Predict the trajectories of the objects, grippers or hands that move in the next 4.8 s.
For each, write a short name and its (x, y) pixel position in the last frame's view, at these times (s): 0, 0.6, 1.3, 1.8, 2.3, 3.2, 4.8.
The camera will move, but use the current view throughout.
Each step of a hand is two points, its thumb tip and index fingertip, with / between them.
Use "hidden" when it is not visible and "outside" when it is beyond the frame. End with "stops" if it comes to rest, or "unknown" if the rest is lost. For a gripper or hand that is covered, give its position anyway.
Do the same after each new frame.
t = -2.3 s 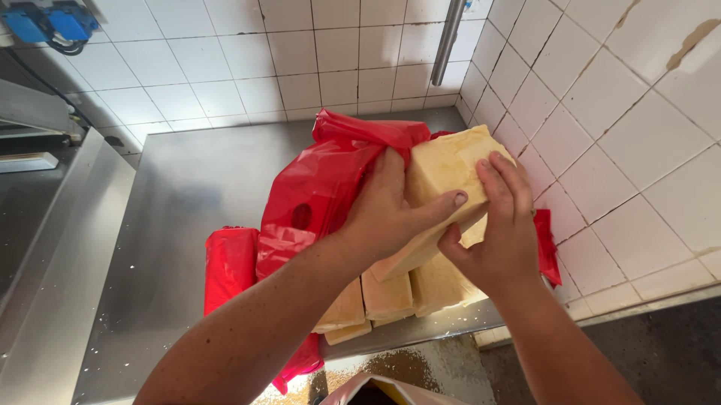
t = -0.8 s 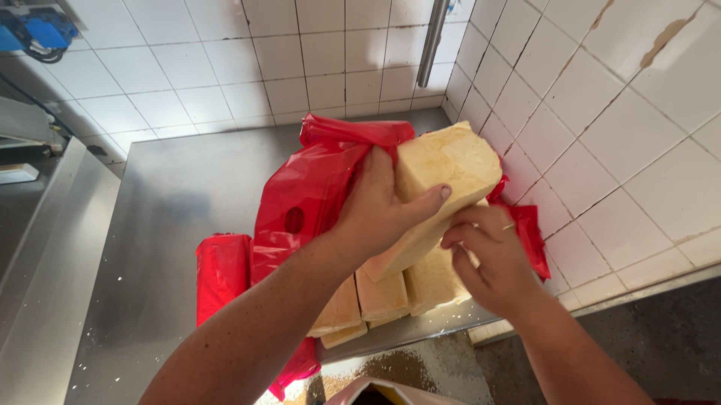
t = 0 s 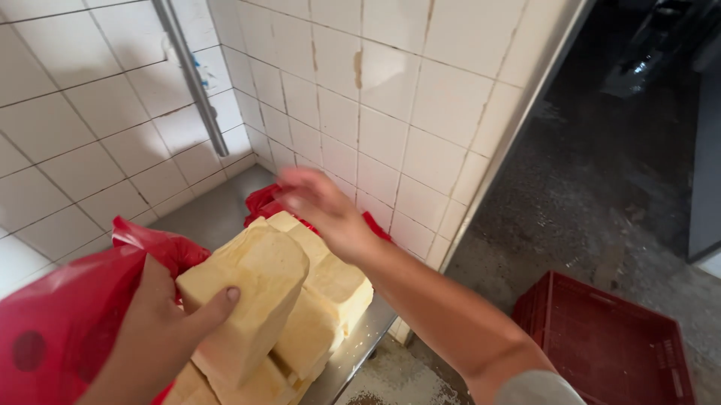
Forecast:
pale yellow cheese block: (248, 298) (248, 305) (252, 295) (252, 292) (250, 317) hidden hidden
red plastic bag: (70, 315) (110, 275) (213, 238) (233, 223) (229, 249) (231, 243) outside
left hand: (234, 290)/(203, 275) (232, 314)/(223, 246) (247, 289)/(203, 281) (234, 276)/(185, 268) (218, 304)/(181, 311) (244, 338)/(170, 282) outside
right hand: (290, 200)/(280, 178) (220, 243)/(189, 225) (275, 209)/(276, 195) (270, 200)/(284, 206) (289, 269)/(302, 252) (272, 319)/(243, 275) unknown

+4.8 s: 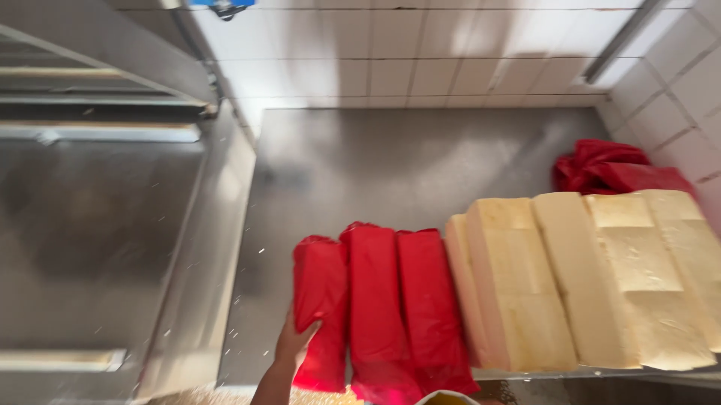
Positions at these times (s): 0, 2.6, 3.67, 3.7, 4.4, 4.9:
red plastic bag: (321, 306) (303, 305) stops
left hand: (321, 318)/(296, 298) (443, 382)/(434, 351) outside outside outside outside

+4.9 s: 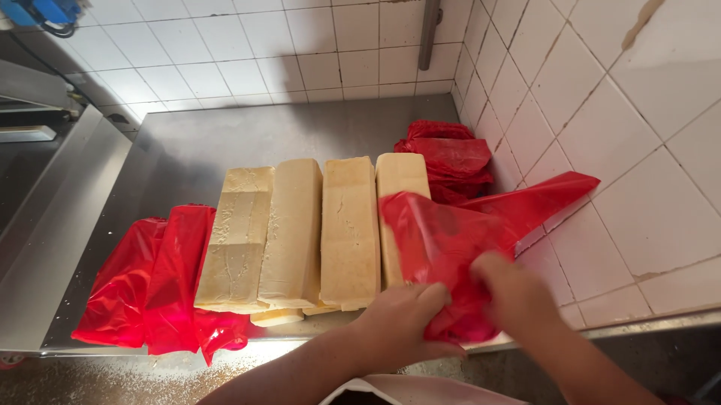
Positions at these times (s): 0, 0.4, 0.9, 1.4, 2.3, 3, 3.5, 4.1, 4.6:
pale yellow cheese block: (401, 202) (401, 202) (401, 202) (380, 196) (386, 225) (422, 232) (432, 237) (428, 223) (419, 236)
red plastic bag: (448, 264) (443, 270) (240, 248) (212, 266) (337, 245) (340, 245) (343, 244) (345, 239) (345, 238)
left hand: (460, 357)/(434, 312) (385, 284)/(386, 272) (309, 267)/(311, 254) (320, 271)/(297, 259) (419, 295)/(403, 263) (361, 260)/(386, 270) (368, 264)/(386, 276) (389, 262)/(395, 268) (347, 284)/(354, 273)
right hand: (493, 295)/(478, 274) (484, 332)/(478, 304) (472, 262)/(459, 261) (445, 242)/(439, 244) (445, 285)/(446, 270) (447, 289)/(449, 267) (447, 290)/(449, 266) (440, 295)/(466, 253) (414, 301)/(426, 301)

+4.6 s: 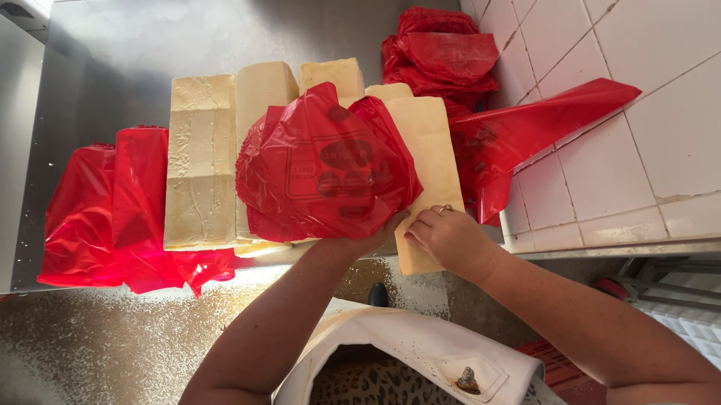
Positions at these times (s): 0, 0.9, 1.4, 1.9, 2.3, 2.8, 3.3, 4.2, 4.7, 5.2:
pale yellow cheese block: (430, 180) (427, 189) (460, 217) (423, 125) (299, 104) (327, 117) (331, 120) (323, 195) hidden hidden
red plastic bag: (327, 169) (326, 231) (317, 151) (259, 29) (172, 51) outside outside (324, 31) (331, 98) (349, 93)
left hand: (332, 222)/(340, 207) (415, 241)/(416, 163) (429, 262)/(434, 154) (436, 176)/outside (303, 95)/outside (304, 40)/outside (284, 34)/(239, 10) (300, 189)/(262, 176) (307, 193)/(259, 92) (324, 202)/(280, 95)
right hand: (407, 233)/(420, 233) (446, 226)/(447, 200) (451, 271)/(497, 155) (406, 176)/(432, 93) (318, 143)/(314, 63) outside outside (377, 151)/(383, 142) (351, 184)/(372, 36) (347, 177)/(345, 118)

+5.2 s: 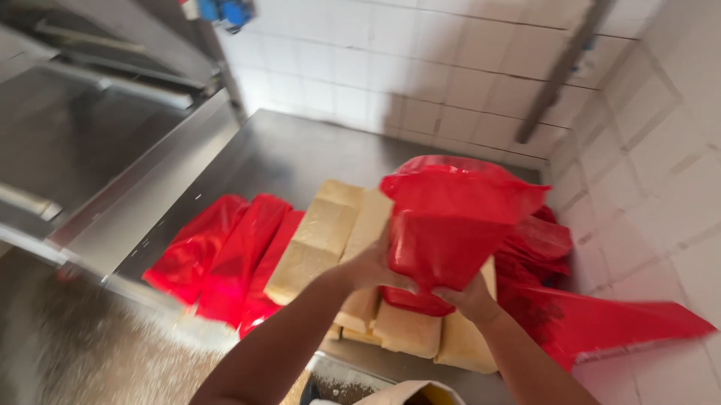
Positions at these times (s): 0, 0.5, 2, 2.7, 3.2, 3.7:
red plastic bag: (451, 231) (414, 215) (180, 220) stops
red plastic bag: (591, 324) (591, 324) (591, 324) (596, 339) (481, 314) (521, 360)
left hand: (426, 299)/(418, 215) (334, 251)/(331, 196) (158, 227)/(168, 204) (287, 295)/(286, 266) (435, 372)/(434, 289) outside/(496, 338)
right hand: (428, 293)/(443, 247) (402, 261)/(397, 247) (351, 275)/(354, 268) (579, 316)/(608, 341) (494, 361)/(487, 349) (570, 387)/(563, 363)

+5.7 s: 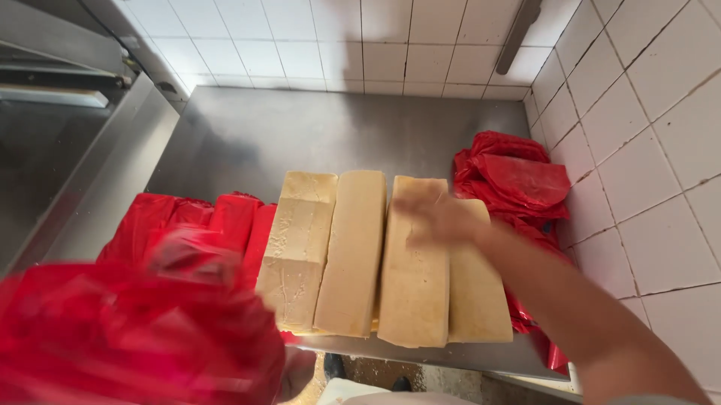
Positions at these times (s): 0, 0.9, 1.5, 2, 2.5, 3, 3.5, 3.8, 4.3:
red plastic bag: (141, 332) (269, 268) (271, 272) (269, 272) (268, 273) (269, 273) (275, 274) stops
left hand: (281, 370)/(270, 346) (358, 291)/(338, 294) (357, 292)/(342, 281) (355, 292)/(341, 282) (354, 290)/(342, 279) (352, 291)/(340, 279) (353, 286)/(334, 286) (349, 290)/(336, 281) (348, 287)/(337, 280)
right hand: (411, 233)/(402, 200) (408, 179)/(418, 185) (426, 190)/(429, 190) (423, 192)/(427, 192) (423, 194)/(427, 198) (477, 225)/(474, 224) (464, 367)/(459, 327) (455, 324)/(461, 286) (431, 387)/(421, 394)

